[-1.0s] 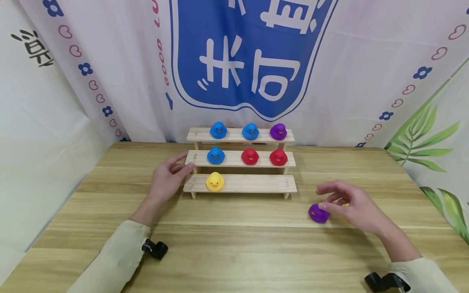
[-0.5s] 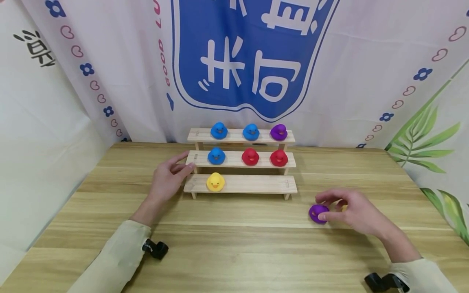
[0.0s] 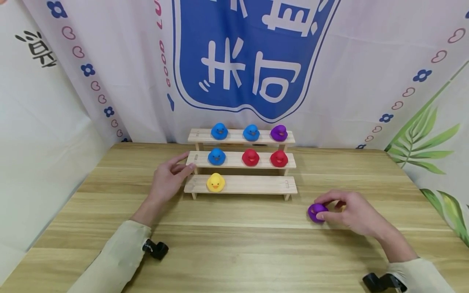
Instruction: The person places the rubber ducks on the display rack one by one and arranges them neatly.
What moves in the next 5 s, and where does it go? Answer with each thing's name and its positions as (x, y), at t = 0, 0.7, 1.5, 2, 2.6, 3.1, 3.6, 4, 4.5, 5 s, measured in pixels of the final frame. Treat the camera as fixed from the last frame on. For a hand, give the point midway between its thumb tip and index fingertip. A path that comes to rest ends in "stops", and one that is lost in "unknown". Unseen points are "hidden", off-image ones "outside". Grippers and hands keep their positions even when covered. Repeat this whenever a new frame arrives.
purple rubber duck: (317, 212) (304, 200) (290, 192) (273, 187) (254, 184) stops
right hand: (308, 209) (297, 198) (286, 188) (268, 185) (250, 182) (247, 183) (247, 183) (247, 181) (252, 177) (265, 175)

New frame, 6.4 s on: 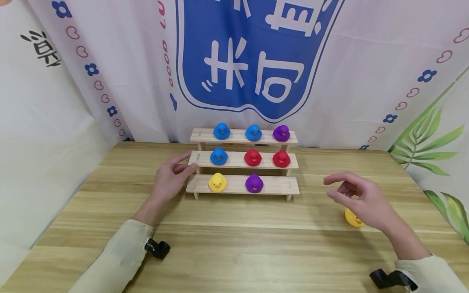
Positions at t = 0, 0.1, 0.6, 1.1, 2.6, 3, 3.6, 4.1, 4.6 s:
yellow rubber duck: (354, 217) (354, 217) (354, 217) (354, 217) (355, 216) (353, 216) (344, 201) (333, 192) (320, 186)
right hand: (319, 188) (323, 189) (339, 192) (345, 195) (347, 214) (346, 213) (337, 200) (327, 191) (314, 185)

